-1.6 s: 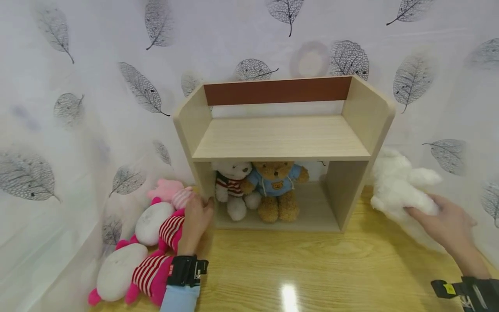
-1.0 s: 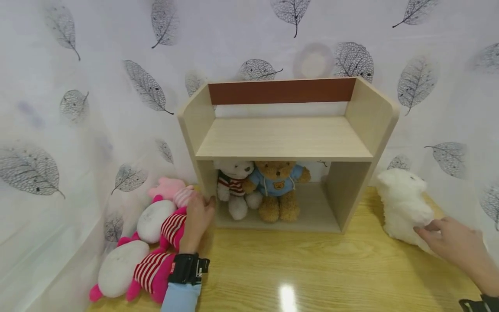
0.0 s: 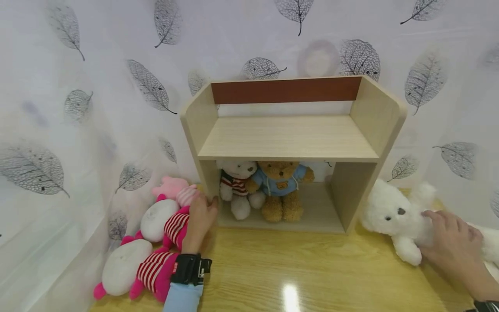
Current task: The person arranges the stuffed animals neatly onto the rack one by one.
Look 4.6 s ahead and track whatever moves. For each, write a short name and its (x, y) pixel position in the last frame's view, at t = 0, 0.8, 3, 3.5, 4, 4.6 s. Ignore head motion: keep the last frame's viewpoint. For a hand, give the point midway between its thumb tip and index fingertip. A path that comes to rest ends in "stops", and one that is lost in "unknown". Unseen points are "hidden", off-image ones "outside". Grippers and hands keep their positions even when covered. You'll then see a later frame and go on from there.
fluffy white teddy bear: (425, 229) (421, 231) hidden hidden (373, 248) (336, 238)
right hand: (424, 229) (407, 226) unknown

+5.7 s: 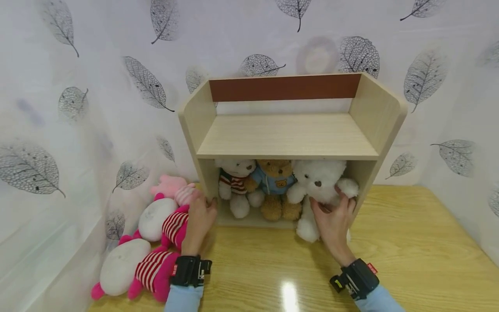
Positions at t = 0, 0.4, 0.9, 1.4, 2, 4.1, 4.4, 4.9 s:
pink and white panda plush with yellow glasses: (138, 270) (138, 270) (138, 270) (138, 270) (138, 270) hidden (157, 271) (183, 272)
right hand: (325, 194) (322, 187) (316, 195) (309, 223) (314, 215) (370, 185) (366, 182) (364, 187)

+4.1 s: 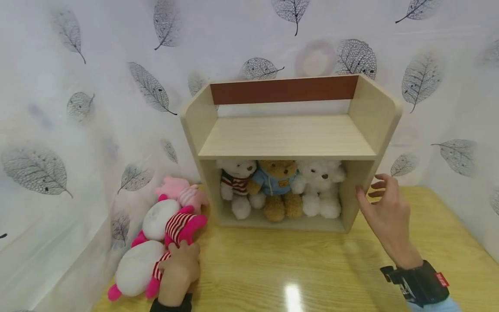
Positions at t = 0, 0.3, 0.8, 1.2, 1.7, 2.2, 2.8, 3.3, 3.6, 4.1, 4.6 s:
pink and white panda plush with yellow glasses: hidden (160, 270) (185, 270) (238, 268) (274, 251) (254, 254) (253, 253) (254, 252) (254, 253) (261, 252) (273, 238)

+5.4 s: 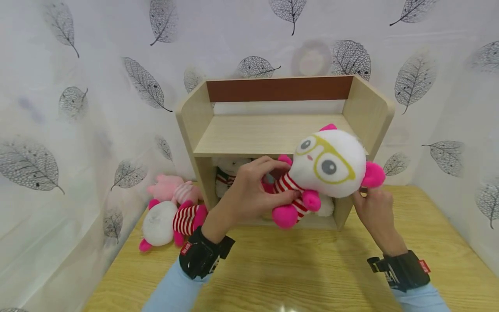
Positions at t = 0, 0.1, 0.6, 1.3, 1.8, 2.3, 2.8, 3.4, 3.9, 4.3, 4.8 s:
pink and white panda plush with yellow glasses: (312, 172) (314, 165) (316, 123) (314, 90) (325, 91) (331, 89) stops
left hand: (294, 184) (295, 175) (298, 128) (308, 112) (311, 114) (318, 119) (319, 120) (324, 134) (335, 171) (324, 202) (291, 225)

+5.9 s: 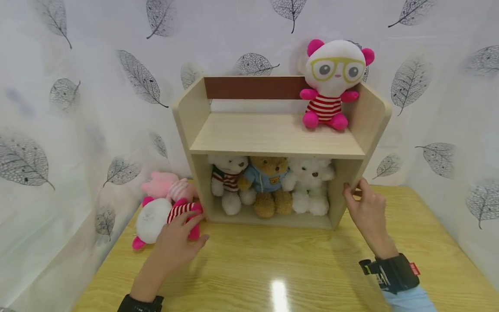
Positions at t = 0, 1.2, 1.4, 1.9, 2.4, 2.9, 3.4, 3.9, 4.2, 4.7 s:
pink and white panda plush with yellow glasses: (164, 221) (200, 233) (222, 239) (227, 243) (226, 242) (226, 241) (226, 243) (244, 243) (259, 235) (274, 206)
left hand: (206, 226) (186, 218) (195, 221) (204, 231) (213, 241) (216, 241) (217, 242) (233, 241) (248, 234) (259, 208)

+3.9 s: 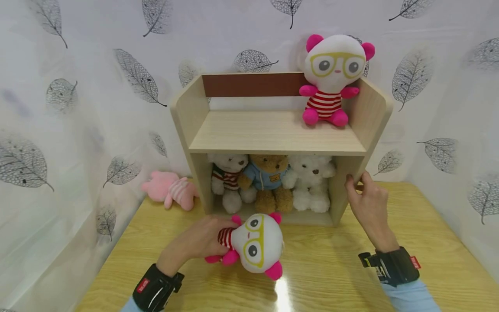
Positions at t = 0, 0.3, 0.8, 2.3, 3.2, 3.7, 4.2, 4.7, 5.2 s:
pink and white panda plush with yellow glasses: (244, 242) (259, 234) (273, 205) (253, 90) (277, 81) stops
left hand: (233, 240) (248, 233) (259, 207) (252, 105) (281, 99) (276, 101) (288, 133) (296, 180) (272, 222)

